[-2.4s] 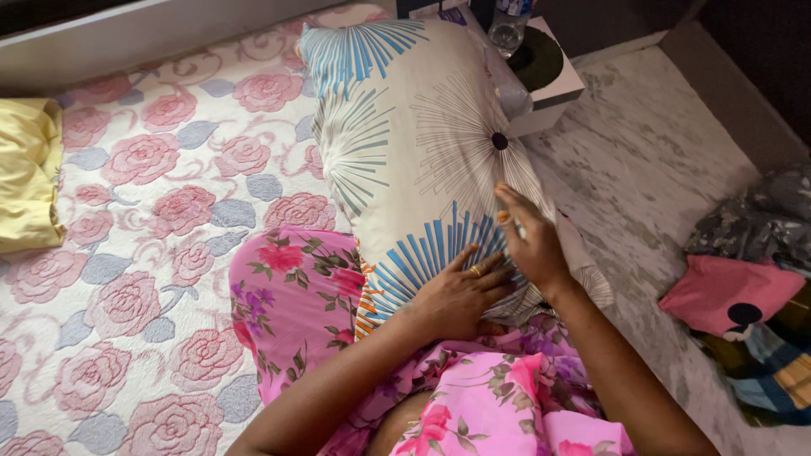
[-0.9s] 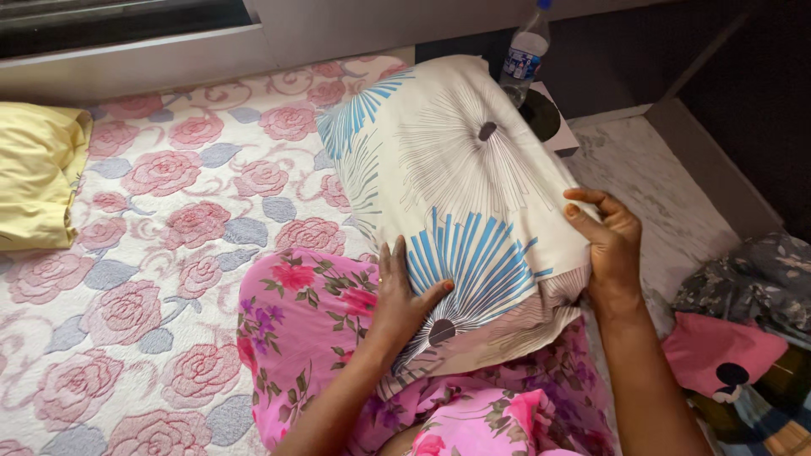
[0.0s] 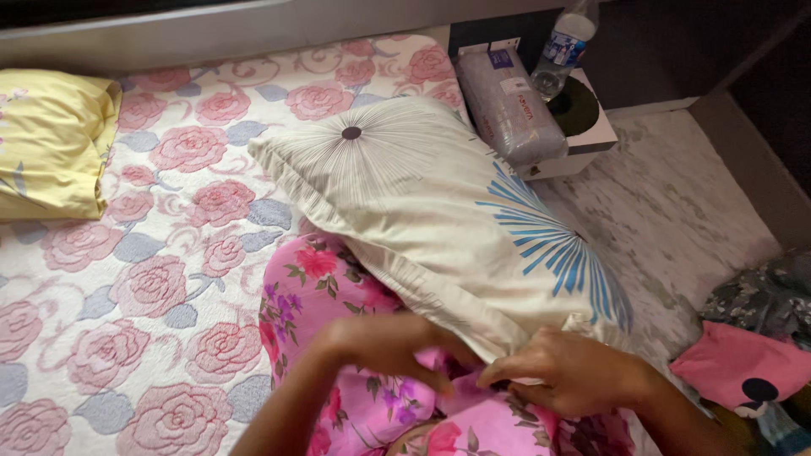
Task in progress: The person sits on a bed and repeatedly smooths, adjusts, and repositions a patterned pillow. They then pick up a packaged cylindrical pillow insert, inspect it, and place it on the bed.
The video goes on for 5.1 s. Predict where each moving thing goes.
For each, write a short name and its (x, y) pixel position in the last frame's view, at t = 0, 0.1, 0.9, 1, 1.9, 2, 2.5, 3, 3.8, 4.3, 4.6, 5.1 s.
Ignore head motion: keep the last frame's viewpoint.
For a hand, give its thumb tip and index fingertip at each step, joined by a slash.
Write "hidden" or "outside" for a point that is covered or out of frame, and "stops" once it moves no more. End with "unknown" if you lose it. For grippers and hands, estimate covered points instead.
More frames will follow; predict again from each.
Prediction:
cream pillow with blue starburst pattern: (444, 228) (450, 227) (487, 156) (471, 247) (452, 293) (451, 290) (434, 295) (436, 295) (429, 290) (429, 290) (432, 287) (436, 291)
left hand: (437, 386)/(456, 364) (390, 278)/(404, 254) (280, 114)/(294, 115) (277, 292)/(292, 293) (470, 203)/(456, 187) (456, 200)/(444, 185) (393, 169)/(383, 165) (390, 181)/(384, 179) (388, 179)/(383, 178) stops
right hand: (514, 392)/(481, 384) (529, 384)/(496, 367) (722, 252)/(716, 247) (695, 330)/(684, 319) (524, 285)/(526, 258) (551, 276)/(554, 251) (501, 181)/(504, 169) (526, 200)/(526, 206) (560, 232)/(559, 222) (610, 259)/(616, 248) (597, 241)/(606, 222) (530, 246)/(535, 224)

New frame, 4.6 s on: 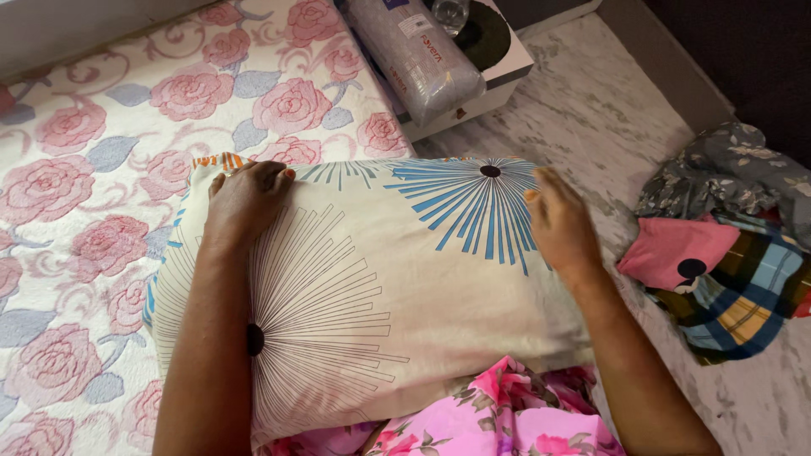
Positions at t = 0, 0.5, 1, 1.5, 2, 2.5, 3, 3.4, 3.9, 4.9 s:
cream pillow with blue starburst pattern: (374, 291) (379, 293) (387, 293) (391, 285) (398, 276) (387, 237) (319, 156) (227, 54) (235, 86) (223, 85)
left hand: (288, 174)/(284, 173) (289, 175)/(283, 173) (288, 175)/(283, 178) (247, 175)/(236, 171) (197, 195)/(184, 230) (169, 139)/(154, 177) (143, 79)/(138, 118) (17, 78)/(15, 86) (91, 134)/(71, 173) (148, 99)/(114, 87)
right hand: (534, 197)/(539, 173) (468, 218)/(468, 190) (507, 176)/(513, 164) (543, 192)/(548, 182) (572, 207)/(570, 214) (552, 144)/(544, 167) (470, 51)/(473, 65) outside (383, 24)/(389, 41) (377, 26)/(383, 21)

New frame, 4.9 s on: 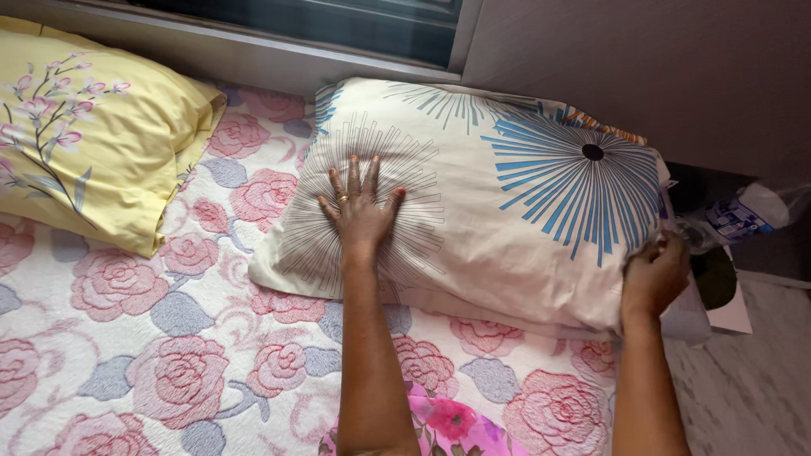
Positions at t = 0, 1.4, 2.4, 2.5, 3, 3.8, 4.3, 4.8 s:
left hand: (404, 189)/(377, 158) (404, 181)/(377, 155) (390, 185)/(365, 162) (376, 186)/(350, 164) (379, 185)/(342, 167) (470, 218)/(449, 177) (467, 218)/(446, 176) (442, 198)/(419, 166)
right hand: (652, 240)/(658, 237) (518, 145)/(527, 124) (552, 232)/(572, 207) (560, 239)/(582, 215) (631, 284)/(648, 281) (597, 312)/(621, 302) (510, 326)/(505, 320) (527, 215)/(538, 193)

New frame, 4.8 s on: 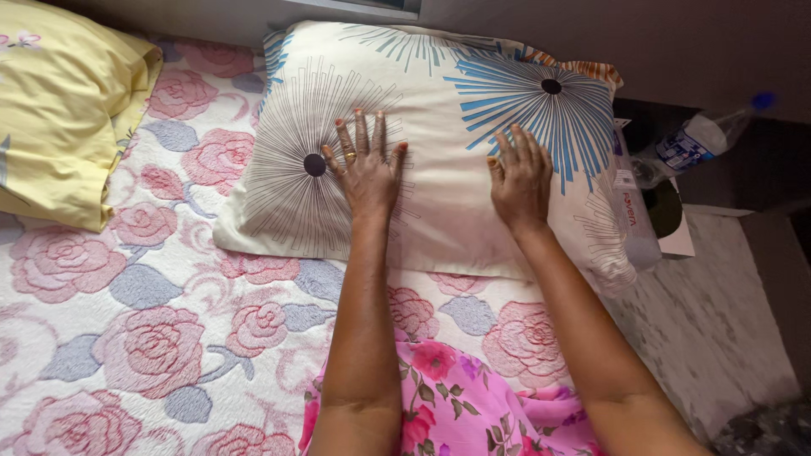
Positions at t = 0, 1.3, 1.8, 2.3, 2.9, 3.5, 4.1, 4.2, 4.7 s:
cream pillow with blue starburst pattern: (431, 155) (452, 168) (454, 154) stops
plastic-wrapped cylindrical pillow insert: (635, 205) (635, 205) (612, 195) (609, 192) (775, 289) outside (591, 400) (609, 377) (533, 225)
left hand: (405, 144)/(379, 111) (586, 284)/(602, 255) (567, 213)/(546, 203) (559, 215)/(546, 211) (621, 289)/(649, 299) outside (553, 238)/(537, 241) (592, 224)/(572, 216) (443, 174)/(471, 169)
right hand: (492, 156)/(502, 133) (588, 271)/(597, 247) (658, 253)/(667, 246) (657, 248)/(654, 242) (768, 455)/outside outside (674, 401)/(618, 374) (686, 382)/(630, 349) (604, 233)/(623, 179)

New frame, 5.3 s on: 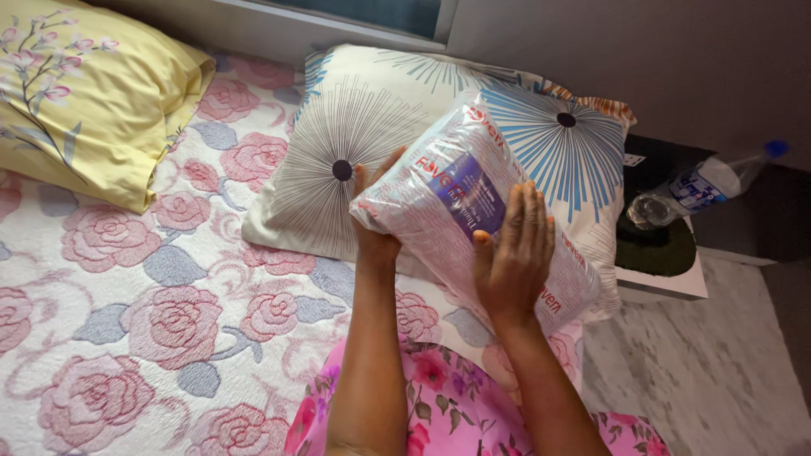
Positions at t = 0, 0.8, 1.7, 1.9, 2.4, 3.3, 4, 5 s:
plastic-wrapped cylindrical pillow insert: (479, 222) (458, 231) (460, 237) (463, 243) (460, 290) (455, 332) stops
left hand: (368, 168)/(399, 156) (468, 191)/(456, 162) (377, 164)/(360, 150) (370, 175)/(365, 167) (308, 163)/(331, 168) (487, 255)/(463, 259) (485, 250)/(467, 259) (534, 275)/(517, 263)
right hand: (478, 228)/(519, 185) (524, 246)/(536, 222) (577, 268)/(564, 250) (597, 290)/(561, 264) (585, 322)/(588, 306) (557, 299)/(561, 291) (503, 291)/(496, 273) (512, 345)/(528, 308)

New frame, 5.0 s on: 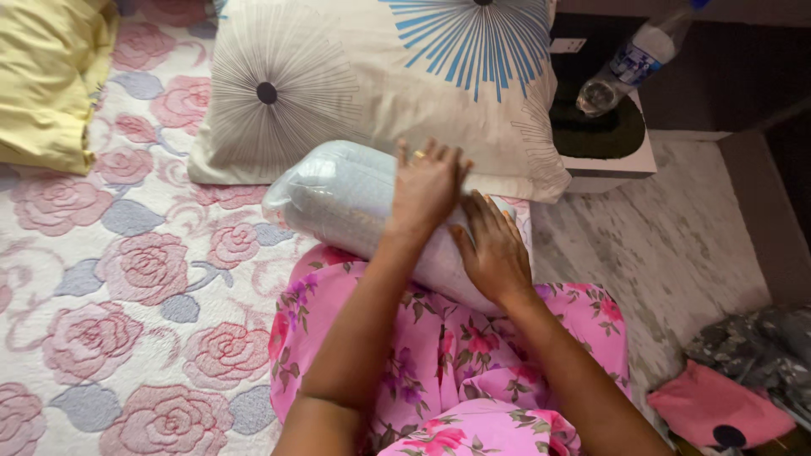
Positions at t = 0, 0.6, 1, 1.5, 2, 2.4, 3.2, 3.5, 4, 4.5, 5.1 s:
plastic-wrapped cylindrical pillow insert: (395, 222) (412, 215) (413, 220) (433, 205) (428, 187) (426, 186) (428, 191) (426, 189) (429, 192) (431, 192) (442, 190)
left hand: (469, 162)/(456, 157) (391, 133)/(375, 124) (337, 111)/(320, 138) (328, 112)/(314, 158) (403, 104)/(398, 108) (427, 123)/(417, 141) (370, 116)/(367, 123) (371, 117)/(368, 124) (374, 120)/(370, 125) (376, 121)/(370, 124) (364, 114)/(332, 111)
right hand: (457, 228)/(470, 196) (460, 229)/(476, 195) (500, 231)/(508, 206) (546, 211)/(543, 186) (444, 163)/(451, 130) (423, 155)/(430, 134) (488, 151)/(495, 138) (453, 153)/(466, 135) (426, 152)/(438, 133) (489, 152)/(495, 140) (535, 159)/(548, 145)

